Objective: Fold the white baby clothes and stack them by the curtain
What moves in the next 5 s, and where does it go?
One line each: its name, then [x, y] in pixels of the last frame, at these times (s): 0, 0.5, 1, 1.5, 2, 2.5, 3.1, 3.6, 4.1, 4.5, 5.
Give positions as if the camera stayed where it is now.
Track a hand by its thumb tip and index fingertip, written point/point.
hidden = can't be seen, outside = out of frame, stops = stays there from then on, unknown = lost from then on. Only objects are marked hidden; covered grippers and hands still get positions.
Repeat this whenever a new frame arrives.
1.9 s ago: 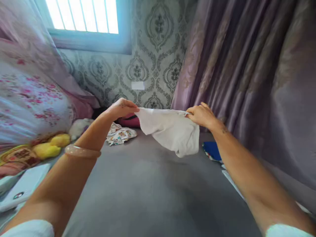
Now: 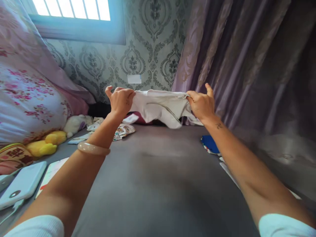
white long-sleeved baby shirt: [160, 107] [161, 122] [161, 121] [163, 136] [153, 177] [155, 175] [155, 174] [156, 172] [156, 170] [158, 170] [158, 169]
left hand: [135, 94]/[137, 97] [134, 97]/[135, 99] [131, 95]/[134, 94] [108, 100]/[115, 92] [127, 125]/[131, 124] [135, 138]/[137, 137] [138, 141]/[138, 142] [138, 140]/[137, 140] [146, 152]/[149, 148] [160, 163]/[164, 159] [174, 153]/[177, 153]
right hand: [185, 97]/[182, 99] [187, 100]/[185, 100] [194, 98]/[190, 96] [210, 104]/[207, 100] [185, 129]/[183, 128] [174, 139]/[174, 140] [170, 142]/[171, 143] [170, 141]/[171, 142] [190, 157]/[193, 158] [197, 162]/[198, 163] [208, 159]/[204, 160]

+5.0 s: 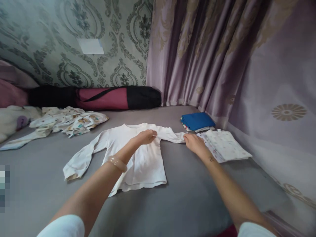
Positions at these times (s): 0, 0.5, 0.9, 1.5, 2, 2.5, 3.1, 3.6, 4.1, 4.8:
white long-sleeved baby shirt: [138, 155] [130, 155] [128, 156] [128, 155] [128, 156] [129, 156] [128, 157] [131, 155] [135, 154] [131, 156]
left hand: [154, 136]/[157, 136] [163, 128]/[165, 128] [162, 126]/[163, 126] [161, 125]/[162, 126] [156, 126]/[159, 123] [160, 126]/[157, 125] [155, 126]/[156, 125] [158, 126]/[157, 126] unknown
right hand: [186, 137]/[184, 138] [184, 136]/[186, 136] [190, 131]/[189, 125] [194, 127]/[193, 126] [192, 131]/[191, 132] [192, 127]/[192, 128] [194, 131]/[195, 131] [191, 135]/[193, 135] [185, 138]/[186, 142] [160, 172]/[166, 176]

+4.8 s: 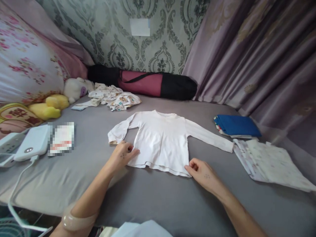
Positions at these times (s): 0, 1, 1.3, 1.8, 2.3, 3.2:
left hand: [138, 150]/[131, 153] [125, 135]/[122, 135] [129, 132]/[119, 127] [108, 112]/[108, 112] [105, 118]/[101, 120] [102, 105]/[98, 107]
right hand: [186, 165]/[191, 171] [181, 147]/[183, 153] [153, 138]/[155, 142] [150, 138]/[152, 141] [143, 110]/[142, 111] [142, 110]/[142, 111]

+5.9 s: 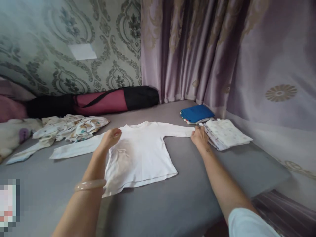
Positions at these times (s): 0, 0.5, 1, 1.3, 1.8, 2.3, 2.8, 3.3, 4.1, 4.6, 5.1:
white long-sleeved baby shirt: [139, 153] [138, 152] [137, 152] [136, 152] [139, 153] [142, 153] [136, 155] [139, 156] [142, 156] [137, 153] [132, 155]
left hand: [125, 133]/[125, 134] [159, 136]/[161, 133] [165, 141]/[165, 135] [165, 140]/[164, 134] [159, 129]/[159, 131] [138, 134]/[136, 135] [118, 133]/[120, 135] [120, 131]/[123, 136] [126, 130]/[122, 130] [127, 111]/[129, 108] [114, 128]/[117, 126]
right hand: [194, 131]/[195, 129] [194, 133]/[197, 131] [195, 133]/[195, 128] [195, 133]/[196, 130] [186, 127]/[186, 128] [181, 115]/[181, 113] [150, 108]/[149, 106] [141, 126]/[139, 124] [160, 125]/[158, 125] [160, 151]/[164, 151] [165, 171]/[153, 163]

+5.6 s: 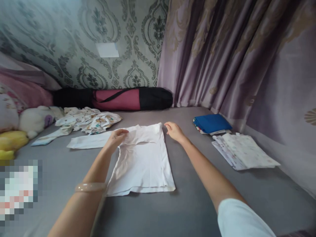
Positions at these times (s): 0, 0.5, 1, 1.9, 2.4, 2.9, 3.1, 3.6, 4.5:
left hand: [128, 135]/[129, 133] [123, 138]/[126, 135] [123, 138]/[123, 133] [115, 138]/[116, 132] [124, 137]/[127, 132] [130, 144]/[129, 137] [131, 144]/[129, 137] [120, 147]/[118, 141] [129, 156]/[130, 148]
right hand: [166, 127]/[162, 128] [161, 124]/[157, 125] [157, 126]/[156, 120] [145, 138]/[148, 130] [138, 139]/[137, 131] [143, 140]/[143, 132] [151, 136]/[152, 129] [144, 135]/[146, 127] [144, 132]/[144, 125]

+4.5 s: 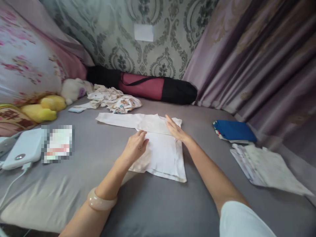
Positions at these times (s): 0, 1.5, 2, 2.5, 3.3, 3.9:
left hand: [148, 141]/[149, 135] [139, 148]/[139, 145] [140, 125]/[139, 123] [148, 119]/[146, 117] [178, 161]/[181, 160] [179, 166]/[180, 168]
right hand: [165, 123]/[165, 116] [175, 170]/[169, 162] [171, 146]/[173, 136] [184, 137]/[182, 133] [181, 126]/[180, 121] [182, 125]/[178, 121]

